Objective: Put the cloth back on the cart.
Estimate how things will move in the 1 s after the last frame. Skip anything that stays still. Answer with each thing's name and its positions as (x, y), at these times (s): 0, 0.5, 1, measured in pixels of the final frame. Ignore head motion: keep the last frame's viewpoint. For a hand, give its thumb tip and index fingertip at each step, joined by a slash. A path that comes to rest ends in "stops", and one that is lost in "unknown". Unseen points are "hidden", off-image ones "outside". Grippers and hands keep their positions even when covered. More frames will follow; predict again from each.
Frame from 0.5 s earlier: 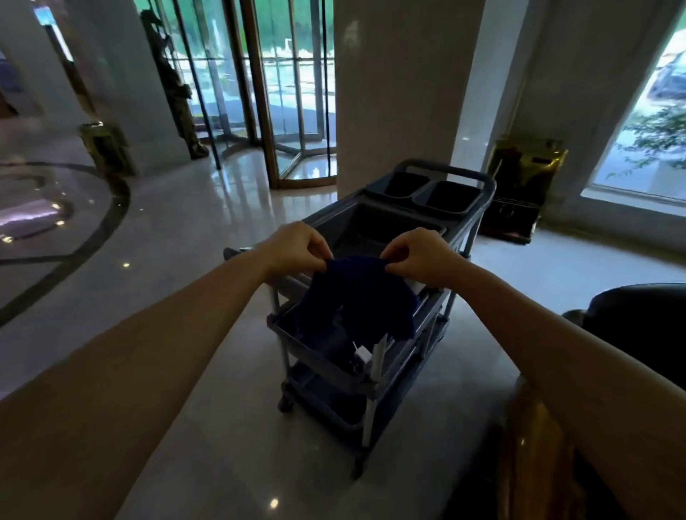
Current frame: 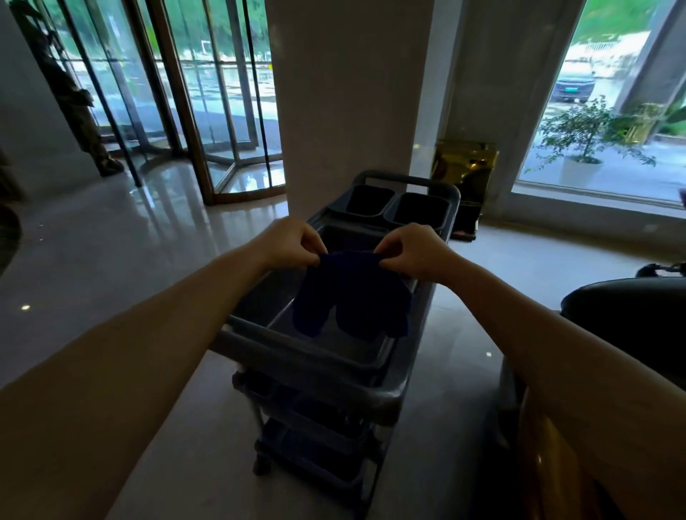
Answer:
dark blue cloth: (353, 292) (346, 262) (334, 314)
left hand: (319, 260)/(329, 258) (323, 241)/(330, 241) (320, 298)/(326, 297)
right hand: (380, 262)/(373, 258) (368, 249)/(364, 246) (354, 313)/(355, 308)

